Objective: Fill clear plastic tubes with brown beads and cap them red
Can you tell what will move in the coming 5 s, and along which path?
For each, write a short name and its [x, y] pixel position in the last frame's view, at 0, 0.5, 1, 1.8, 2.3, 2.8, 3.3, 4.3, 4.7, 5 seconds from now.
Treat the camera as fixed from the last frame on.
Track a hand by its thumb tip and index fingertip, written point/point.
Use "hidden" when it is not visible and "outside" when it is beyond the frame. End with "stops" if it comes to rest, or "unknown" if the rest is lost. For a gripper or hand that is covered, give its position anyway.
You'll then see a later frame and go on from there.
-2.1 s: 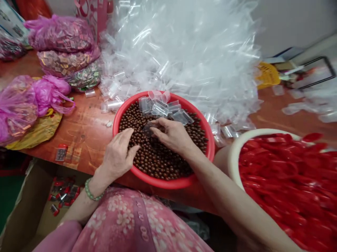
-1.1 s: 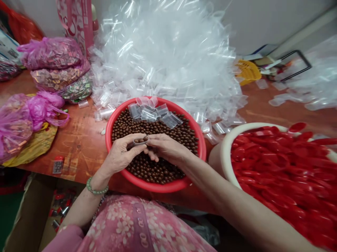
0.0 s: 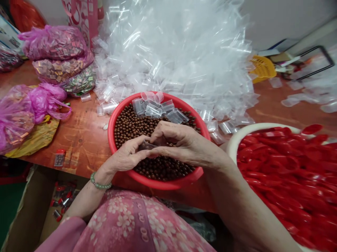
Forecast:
clear plastic tube: [148, 146] [143, 144] [154, 145] [143, 136] [144, 140] [146, 141] [167, 147] [152, 143] [161, 149] [162, 153]
red plastic cap: hidden hidden hidden hidden hidden hidden [247, 151] [171, 143] [180, 139] [168, 144]
left hand: [156, 152]/[158, 147] [152, 152]/[152, 144] [162, 156]/[164, 149] [146, 151]/[150, 129] [147, 155]/[154, 133] [155, 148]/[159, 138] [191, 153]/[180, 151] [169, 145]/[164, 142] [179, 154]/[171, 152] [185, 162]/[172, 165]
right hand: [150, 151]/[151, 146] [179, 139]/[181, 130] [184, 124]/[185, 120] unknown

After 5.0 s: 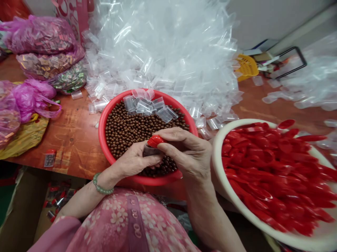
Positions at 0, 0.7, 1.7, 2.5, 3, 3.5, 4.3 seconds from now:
clear plastic tube: [151, 150] [148, 151] [147, 151] [132, 169] hidden hidden hidden
red plastic cap: [155, 141] [152, 144] [149, 146] [133, 162] hidden hidden hidden
left hand: [171, 159]/[160, 162] [168, 159]/[151, 165] [163, 153]/[155, 164] [129, 148]/[141, 155] unknown
right hand: [157, 145]/[159, 141] [147, 164]/[150, 142] [141, 160]/[146, 141] [141, 167]/[135, 147] [167, 117]/[170, 109] [162, 115]/[162, 115] [160, 145]/[152, 145]

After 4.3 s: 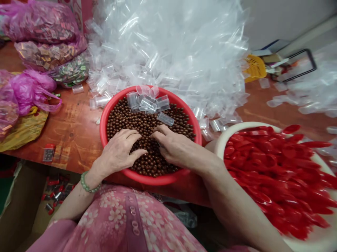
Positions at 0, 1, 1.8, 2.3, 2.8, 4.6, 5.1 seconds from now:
clear plastic tube: hidden hidden [156, 136] [145, 135] [142, 136] [146, 137] [148, 138]
left hand: [145, 151]/[143, 138] [144, 138]/[142, 125] [156, 142]/[159, 140] [152, 140]/[157, 133] [150, 141]/[149, 139] [147, 153]/[157, 128] [154, 150]/[161, 131]
right hand: [162, 144]/[154, 144] [141, 145]/[138, 136] [155, 147]/[149, 124] [151, 141]/[145, 130] [142, 143]/[149, 137] unknown

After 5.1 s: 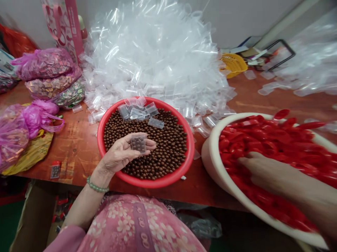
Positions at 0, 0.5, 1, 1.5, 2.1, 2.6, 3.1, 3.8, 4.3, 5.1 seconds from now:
clear plastic tube: [138, 144] [145, 145] [146, 149] [134, 143] [134, 145] [144, 151] [143, 154] [149, 153] [149, 153] [161, 162]
red plastic cap: hidden outside [172, 142] [155, 144] [151, 146] [150, 142] [149, 147] [155, 147] [154, 147] [165, 154]
left hand: [142, 154]/[147, 136] [156, 149]/[154, 143] [166, 153]/[157, 147] [151, 145]/[142, 142] [148, 142]/[145, 142] [157, 153]/[154, 155] [159, 159]/[154, 161] [165, 157]/[161, 161] [162, 159]/[160, 159] [179, 173]/[168, 172]

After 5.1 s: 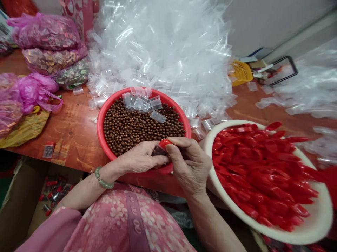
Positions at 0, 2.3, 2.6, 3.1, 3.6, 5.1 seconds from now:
clear plastic tube: [158, 117] [153, 119] [145, 127] [139, 129] [137, 133] [136, 126]
left hand: [177, 162]/[165, 161] [42, 180]/[43, 177] [86, 152]/[92, 149] [126, 134]/[128, 134] [129, 140]/[136, 131] [141, 135]/[141, 137]
right hand: [167, 145]/[168, 141] [150, 124]/[150, 119] [141, 131]/[143, 127] [142, 134]/[138, 125] [143, 138]/[138, 137] [141, 131]/[143, 132]

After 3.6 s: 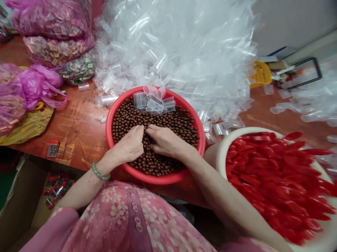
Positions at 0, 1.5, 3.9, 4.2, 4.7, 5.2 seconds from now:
clear plastic tube: [148, 137] [154, 133] [161, 132] [169, 136] [158, 134] [163, 137]
red plastic cap: hidden hidden hidden [301, 177] [171, 143] [173, 145]
left hand: [140, 143]/[147, 134] [157, 142]/[154, 143] [163, 143]/[160, 129] [169, 143]/[163, 135] [169, 138]/[166, 132] [169, 143]/[169, 140]
right hand: [153, 142]/[147, 140] [158, 139]/[159, 139] [250, 175]/[253, 179] [293, 179]/[299, 177] [175, 150]/[171, 149] [172, 150]/[164, 143]

